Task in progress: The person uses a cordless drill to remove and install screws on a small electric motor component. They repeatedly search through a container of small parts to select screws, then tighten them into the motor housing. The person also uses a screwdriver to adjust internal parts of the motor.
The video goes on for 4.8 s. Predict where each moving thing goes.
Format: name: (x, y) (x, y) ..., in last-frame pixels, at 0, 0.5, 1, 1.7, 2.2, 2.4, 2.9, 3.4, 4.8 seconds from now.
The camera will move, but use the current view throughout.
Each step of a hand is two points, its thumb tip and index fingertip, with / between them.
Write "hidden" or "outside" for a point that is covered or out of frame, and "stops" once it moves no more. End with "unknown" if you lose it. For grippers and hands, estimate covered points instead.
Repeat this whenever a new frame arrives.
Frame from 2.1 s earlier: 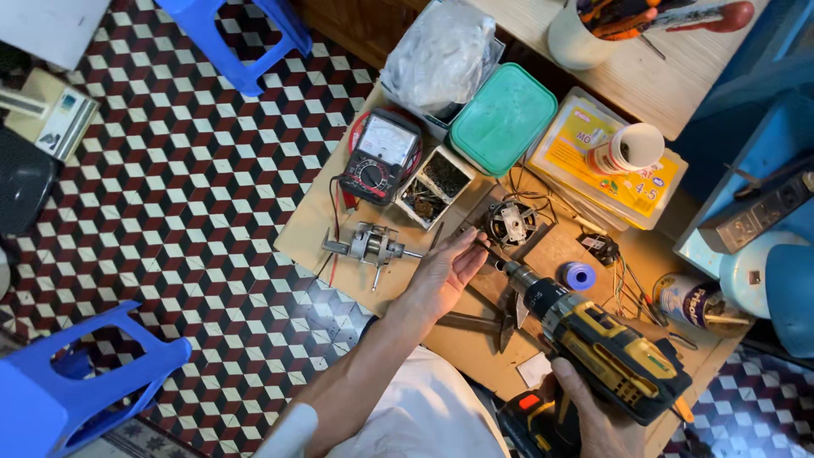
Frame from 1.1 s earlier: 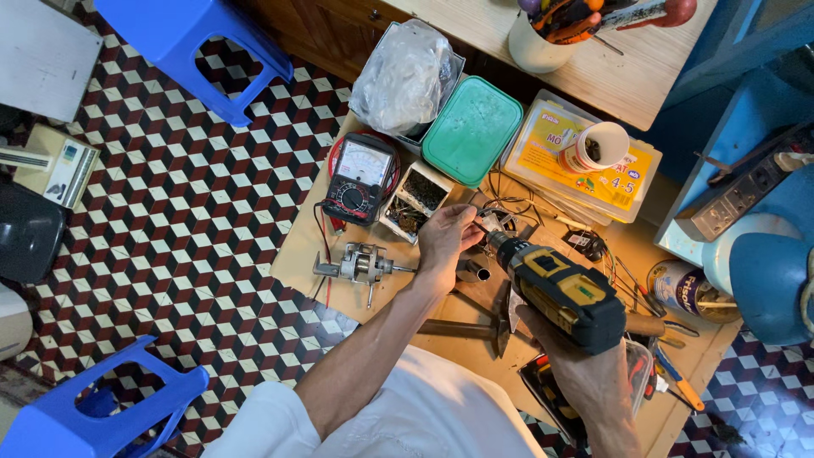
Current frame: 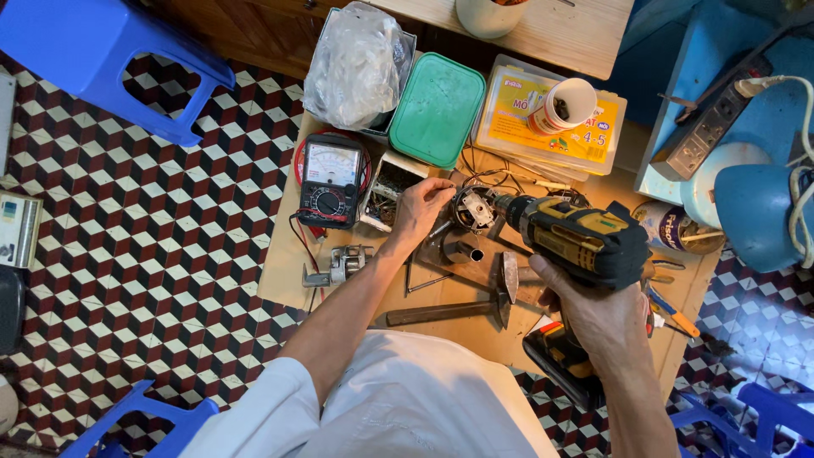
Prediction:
yellow and black cordless drill: (579, 242) (583, 244) (562, 233) (538, 224) (536, 223) (535, 224) (516, 201) (523, 204) (531, 202)
left hand: (452, 191)/(451, 188) (451, 190)/(449, 184) (452, 189)/(448, 184) (462, 201)/(458, 191) (461, 202)/(459, 194) (461, 204)/(460, 196) (467, 210)/(456, 184) (480, 222)/(463, 195) (485, 222)/(460, 191)
right hand: (532, 262)/(551, 251) (537, 262)/(555, 249) (517, 252)/(530, 241) (500, 243)/(512, 238) (499, 241)/(511, 232) (497, 241)/(511, 232) (488, 231)/(495, 205) (496, 232)/(503, 220) (509, 233)/(516, 226)

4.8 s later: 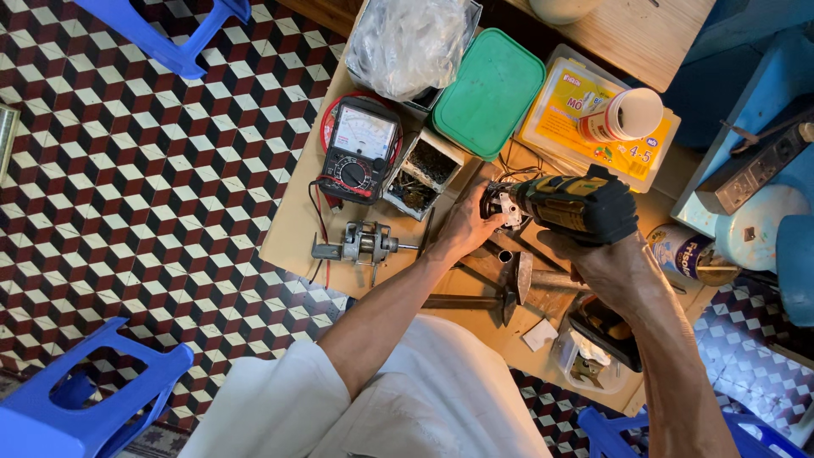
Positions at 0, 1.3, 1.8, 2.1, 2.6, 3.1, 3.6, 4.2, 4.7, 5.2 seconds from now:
yellow and black cordless drill: (579, 210) (576, 212) (607, 315) (644, 431) (638, 413) (660, 440) (619, 439) (628, 448) (631, 450) (635, 451)
crumpled white rag: (589, 347) (589, 347) (589, 347) (589, 347) (589, 347) (616, 296) (695, 343) stops
left hand: (507, 217)/(483, 180) (499, 211)/(486, 171) (481, 189)/(485, 178) (483, 183)/(480, 173) (585, 278)/(587, 265) (561, 298)/(567, 298) (541, 345)/(544, 333) (556, 330)/(552, 317) (552, 316)/(554, 306) (559, 310)/(561, 301)
right hand: (549, 239)/(556, 232) (544, 235)/(549, 219) (575, 325)/(594, 301) (610, 423)/(621, 411) (620, 408)/(619, 397) (640, 435)/(634, 428) (605, 435)/(599, 425) (615, 446)/(607, 437) stops

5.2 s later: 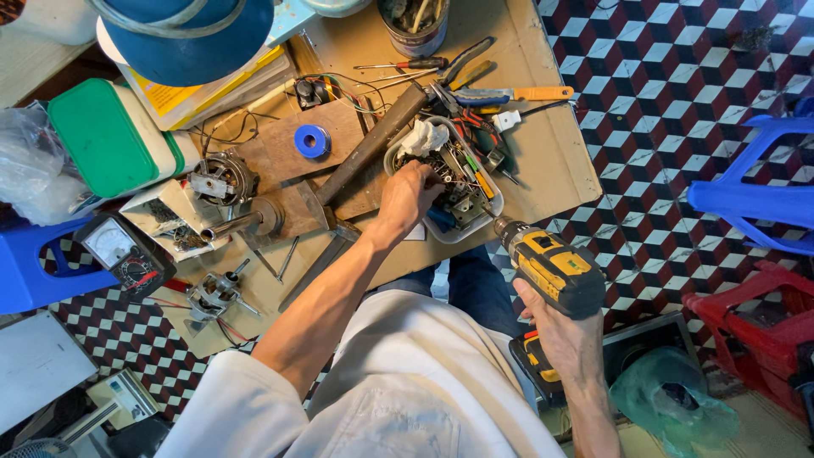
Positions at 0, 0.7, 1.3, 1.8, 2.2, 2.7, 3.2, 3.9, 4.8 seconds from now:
yellow and black cordless drill: (556, 272) (549, 270) (543, 261) (564, 255) (584, 292) (577, 294) (569, 294) (570, 293) (576, 295)
flat brass-colored metal plate: (464, 206) (464, 206) (464, 206) (464, 206) (468, 200) (458, 176) (448, 154) stops
left hand: (438, 190)/(433, 181) (433, 173)/(439, 167) (439, 210)/(444, 205) (443, 208)/(440, 204) (461, 225)/(455, 210) (431, 166)/(434, 155) (456, 238)/(458, 233) (452, 229)/(477, 201) (452, 211)/(446, 210)
right hand: (519, 284)/(527, 275) (515, 282)/(522, 274) (509, 274)/(517, 263) (522, 267)/(531, 253) (542, 299)/(554, 283) (535, 300)/(548, 286) (530, 304)/(540, 292) (531, 303)/(539, 294) (536, 305)/(546, 294)

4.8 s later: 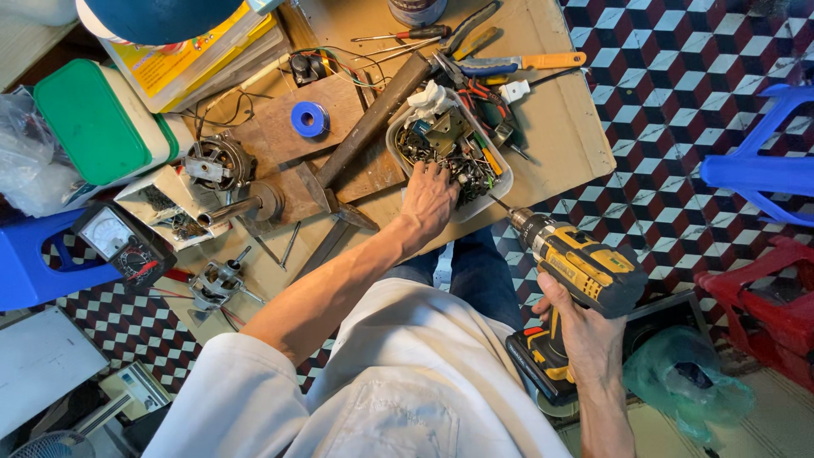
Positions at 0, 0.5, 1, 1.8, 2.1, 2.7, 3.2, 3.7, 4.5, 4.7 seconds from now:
yellow and black cordless drill: (584, 268) (583, 267) (585, 267) (587, 267) (587, 266) (586, 267) (590, 267) (598, 196) (606, 104) (616, 82)
clear plastic tub of screws and small parts: (449, 154) (449, 154) (449, 154) (449, 154) (449, 154) (449, 154) (449, 154) (449, 154) (480, 138) (482, 134)
left hand: (452, 192)/(447, 191) (456, 201)/(475, 182) (443, 192)/(439, 163) (451, 182)/(474, 159) (445, 182)/(450, 175) (449, 209)/(443, 167) (452, 159)/(450, 154) (460, 230)/(453, 213) (480, 199)/(469, 196) (481, 188)/(459, 188)
right hand: (542, 280)/(552, 269) (541, 280)/(551, 270) (543, 278)/(552, 267) (542, 277)/(553, 268) (543, 278)/(553, 268) (542, 277)/(551, 265) (545, 281)/(557, 265) (567, 233)/(572, 218) (608, 148)/(600, 128) (618, 128)/(604, 103)

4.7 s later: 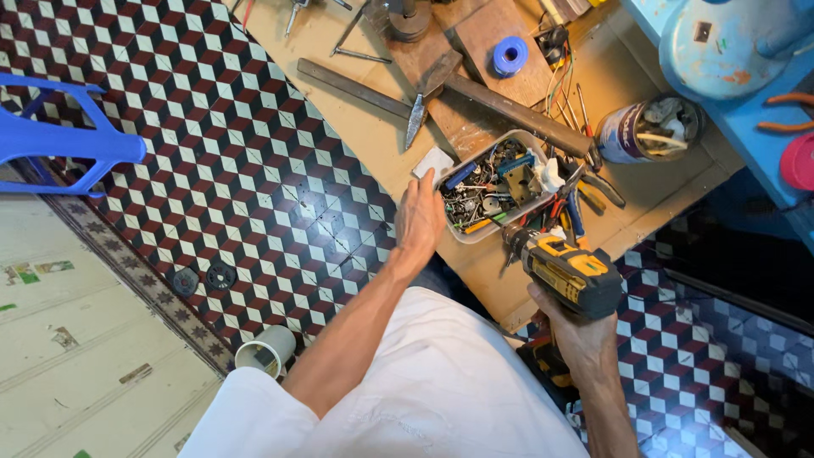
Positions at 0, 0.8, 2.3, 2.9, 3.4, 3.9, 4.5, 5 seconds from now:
yellow and black cordless drill: (568, 275) (601, 266) (609, 266) stops
left hand: (443, 198)/(437, 179) (482, 223)/(479, 201) (495, 214)/(473, 189) (491, 229)/(473, 208) (482, 235)/(478, 227) (475, 232)/(468, 205) (472, 234)/(464, 214) (479, 227)/(485, 193)
right hand: (532, 288)/(547, 273) (561, 282)/(574, 258) (567, 280)/(579, 258) stops

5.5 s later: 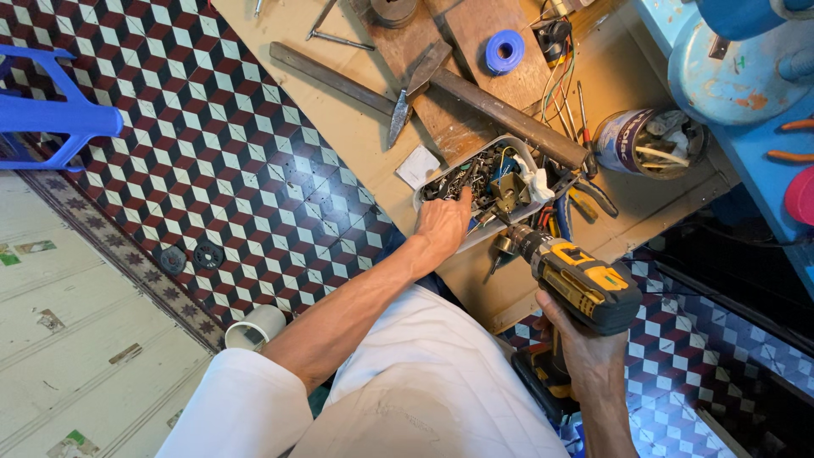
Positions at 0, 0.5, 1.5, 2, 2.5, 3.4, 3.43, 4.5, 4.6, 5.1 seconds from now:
yellow and black cordless drill: (584, 286) (584, 285) (618, 295) (589, 273) (594, 256) stops
crumpled white rag: (537, 184) (537, 184) (540, 188) (437, 177) (434, 150) stops
left hand: (457, 218)/(457, 197) (459, 214)/(464, 205) (521, 199)/(535, 178) (419, 190)/(411, 186) (490, 170)/(510, 153) (483, 206)/(477, 182) (484, 207)/(477, 182) (475, 211)/(489, 176) (475, 211)/(486, 175) (474, 212)/(476, 188)
right hand: (538, 297)/(554, 278) (540, 292)/(556, 273) (601, 296)/(595, 277) (581, 272)/(563, 251) (586, 250)/(585, 231) (584, 245)/(581, 226) (584, 245)/(581, 226) (578, 250)/(578, 231) stops

